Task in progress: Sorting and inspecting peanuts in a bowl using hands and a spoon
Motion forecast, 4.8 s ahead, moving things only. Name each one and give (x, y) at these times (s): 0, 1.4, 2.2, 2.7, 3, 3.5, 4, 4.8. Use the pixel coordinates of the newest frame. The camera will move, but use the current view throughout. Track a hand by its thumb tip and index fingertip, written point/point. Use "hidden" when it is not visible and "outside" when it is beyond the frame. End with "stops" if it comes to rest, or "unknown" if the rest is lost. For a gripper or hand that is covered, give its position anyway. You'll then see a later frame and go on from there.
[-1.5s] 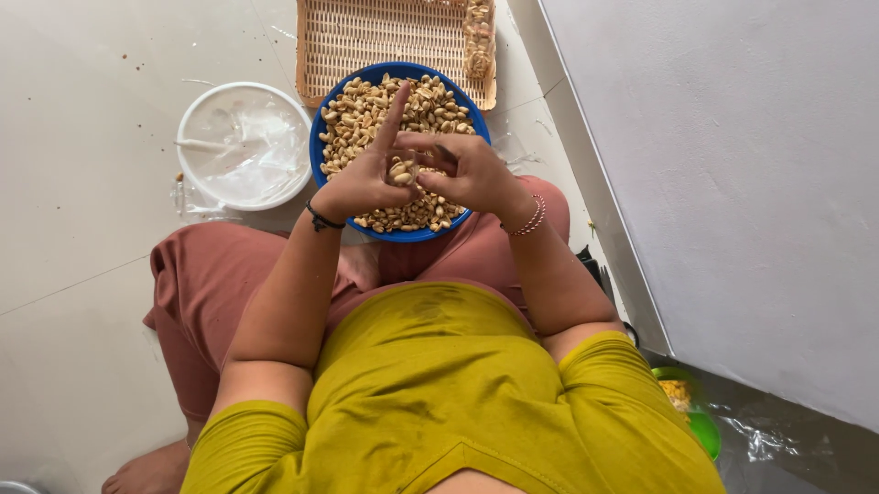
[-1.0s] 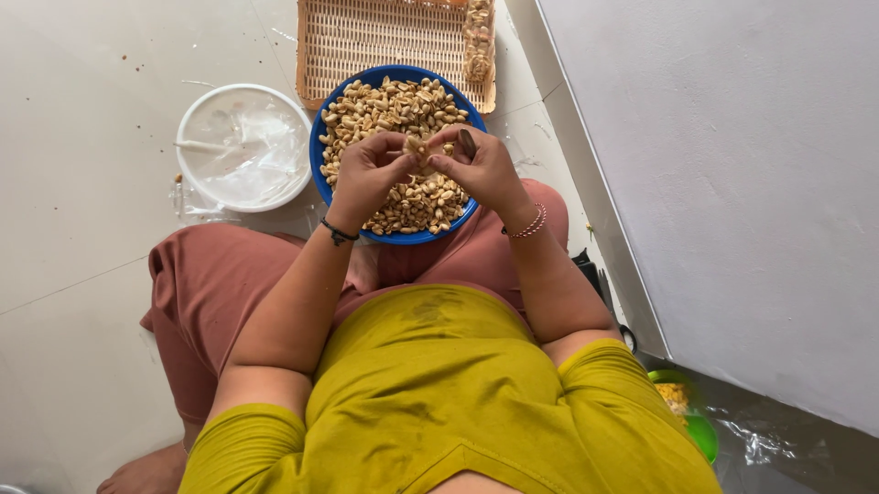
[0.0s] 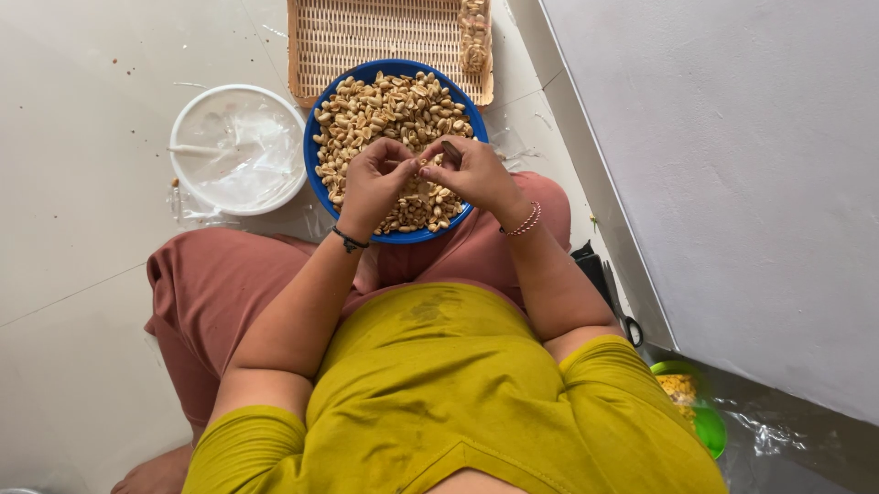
metal spoon: (450, 154) hidden (545, 100) (542, 115) (544, 117) hidden hidden hidden
small clear plastic peanut bag: (418, 173) (470, 82) (482, 73) (477, 73) stops
left hand: (418, 162)/(417, 159) (408, 151)/(394, 114) (370, 121)/(365, 105) (371, 126)/(366, 110) (366, 126)/(361, 110) (288, 122)/(272, 101) (287, 176)/(280, 163) (267, 151)/(269, 158)
right hand: (422, 172)/(422, 158) (486, 80)/(490, 79) (485, 76)/(489, 75) (483, 83)/(489, 68) (484, 81)/(493, 64) (489, 75)/(489, 78) (464, 129)/(448, 131) (467, 128)/(453, 134)

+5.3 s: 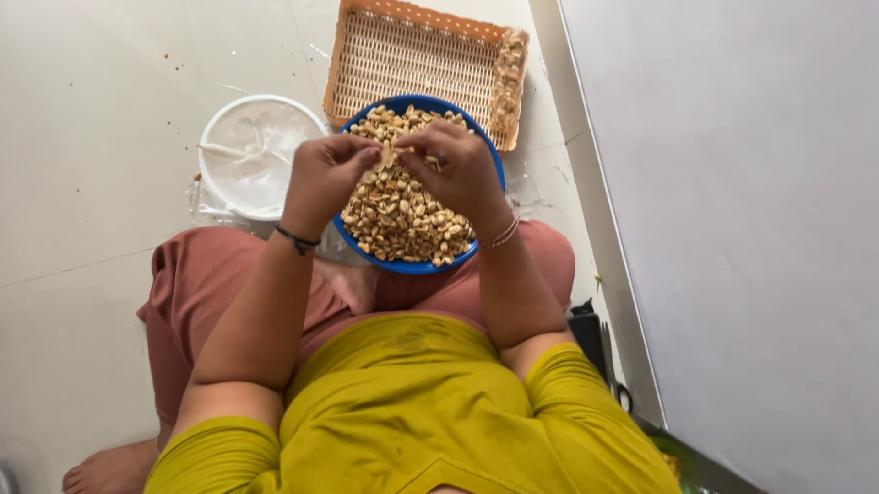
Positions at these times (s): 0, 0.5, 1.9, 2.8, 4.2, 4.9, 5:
small clear plastic peanut bag: (389, 156) (410, 160) (411, 163) (405, 168) (386, 178) stops
left hand: (381, 151)/(382, 148) (410, 146)/(410, 147) (404, 156)/(407, 150) (404, 164)/(407, 147) (401, 166)/(393, 166) (407, 184)/(395, 170) (405, 185)/(393, 168)
right hand: (396, 153)/(395, 145) (413, 155)/(413, 141) (415, 152)/(409, 150) (412, 160)/(403, 160) (416, 178)/(395, 173) (542, 148)/(514, 147) (522, 146)/(504, 151)

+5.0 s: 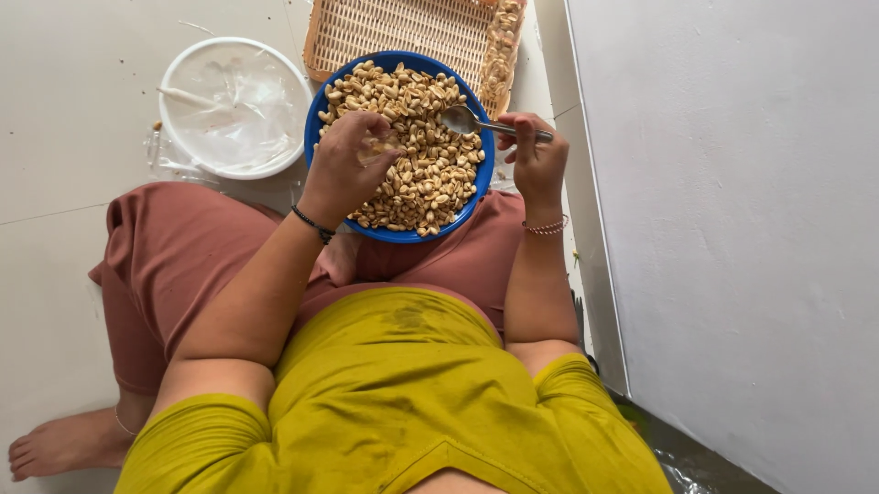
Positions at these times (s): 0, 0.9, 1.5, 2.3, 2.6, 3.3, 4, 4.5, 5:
metal spoon: (492, 126) (467, 145) (491, 141) (424, 163) (413, 174) (492, 160) (468, 162) (474, 158) (468, 150)
small clear plastic peanut bag: (378, 147) (378, 149) (390, 144) (401, 159) (398, 161) stops
left hand: (396, 150)/(385, 130) (397, 149)/(385, 134) (395, 151)/(386, 134) (412, 164)/(401, 148) (414, 170)/(401, 150) (404, 156)/(391, 142) (405, 158)/(392, 142) (402, 159)/(391, 144) (394, 161)/(391, 146)
right hand: (523, 116)/(501, 121) (493, 120)/(469, 138) (533, 117)/(501, 134) (414, 158)/(406, 161) (409, 175)/(407, 176) (512, 140)/(500, 157) (491, 141)/(474, 156) (511, 138)/(486, 152) (514, 124)/(482, 141)

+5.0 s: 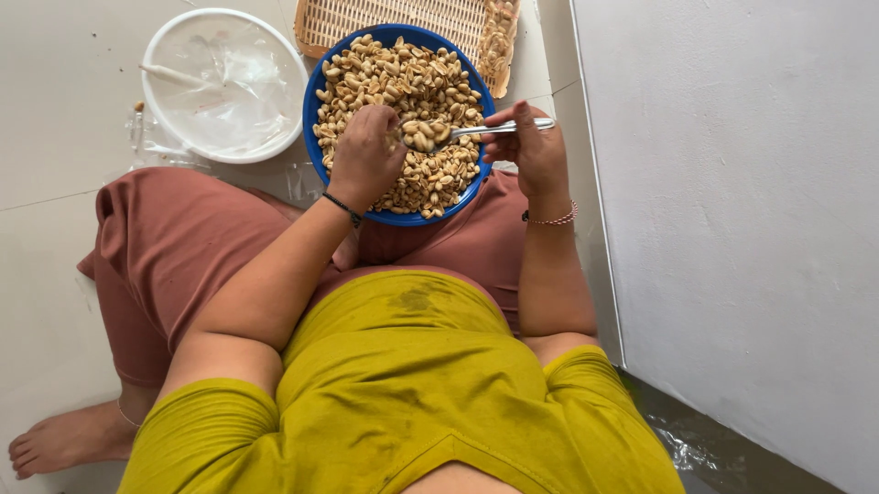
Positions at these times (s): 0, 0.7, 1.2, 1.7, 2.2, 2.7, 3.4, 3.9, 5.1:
metal spoon: (475, 130) (442, 145) (489, 122) (484, 132) (474, 144) (499, 125) (478, 129) (481, 133) hidden
small clear plastic peanut bag: (396, 137) (405, 142) (400, 135) (395, 136) (397, 139) (405, 128) (442, 120) (442, 128) (447, 134)
left hand: (396, 142)/(393, 127) (413, 148)/(405, 129) (416, 145)/(399, 124) (411, 141)/(395, 120) (414, 149)/(399, 123) (426, 145)/(421, 106) (439, 117)/(442, 111) (444, 126)/(447, 127) (445, 120)/(442, 108)
right hand: (523, 102)/(489, 120) (443, 131)/(443, 149) (503, 104)/(494, 119) (522, 109)/(495, 126) (503, 133)/(483, 139) (536, 87)/(496, 102) (442, 123)/(448, 117) (445, 123)/(447, 124) (419, 151)/(432, 134)

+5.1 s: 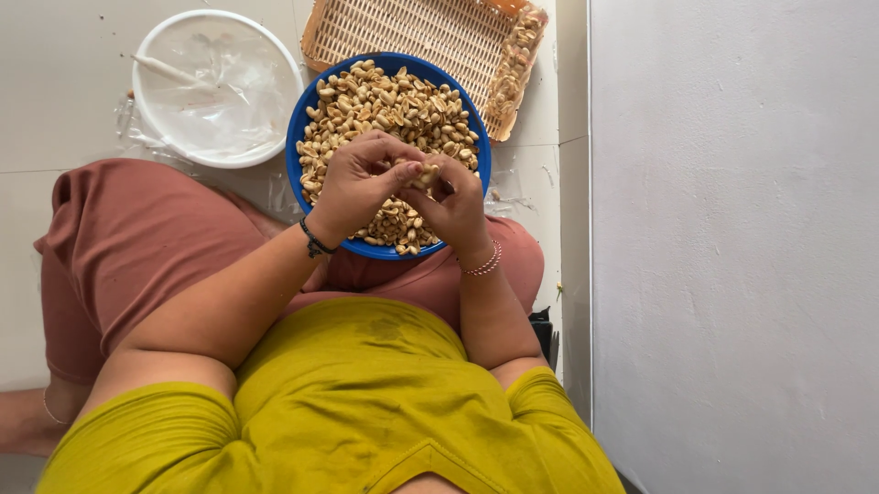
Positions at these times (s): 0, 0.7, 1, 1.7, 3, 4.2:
small clear plastic peanut bag: (424, 176) (424, 167) (421, 170) (427, 179) (505, 118) (499, 115)
left hand: (422, 163)/(423, 149) (421, 172)/(418, 145) (413, 154)/(416, 149) (424, 172)/(419, 170) (366, 130)/(368, 114) (227, 86)/(215, 60)
right hand: (394, 188)/(410, 173) (399, 186)/(418, 170) (402, 189)/(417, 150) (415, 179)/(422, 164) (509, 120)/(512, 119) (489, 144)/(488, 150)

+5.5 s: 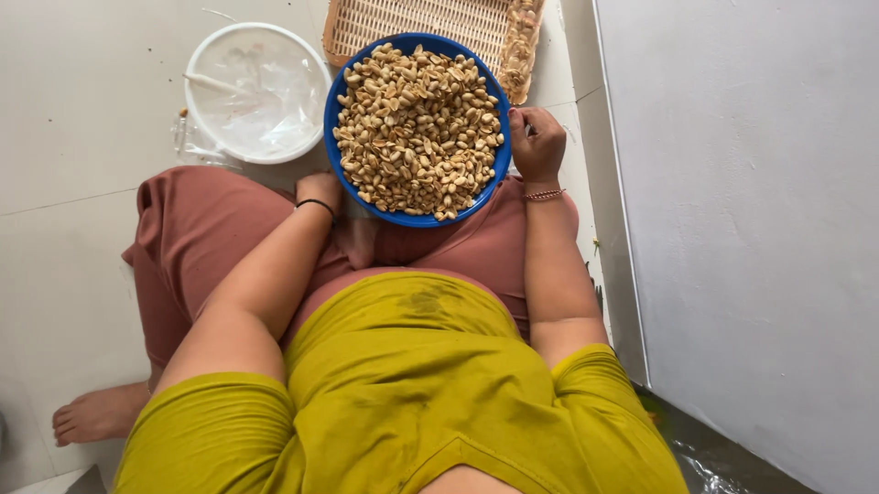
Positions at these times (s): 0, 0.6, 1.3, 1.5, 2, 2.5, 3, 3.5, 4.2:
metal spoon: hidden hidden (506, 111) (506, 108) (496, 118) (486, 128) (477, 137) stops
small empty clear plastic bag: hidden hidden (447, 106) (443, 99) (444, 120) (435, 119) (429, 125) (424, 133) (420, 138)
left hand: (337, 181)/(335, 181) (297, 194)/(298, 191) (431, 101)/(436, 100) (424, 89)/(429, 91) (441, 112)/(438, 116) (428, 120)/(423, 131) (424, 124)/(418, 139) (433, 142)/(435, 114) (418, 139)/(423, 119)
right hand: (513, 107)/(511, 118) (509, 113)/(506, 124) (464, 97)/(458, 93) (467, 93)/(460, 95) (424, 132)/(445, 115) (442, 119)/(447, 118) (433, 127)/(424, 128) (436, 124)/(428, 127) (430, 128)/(420, 127)

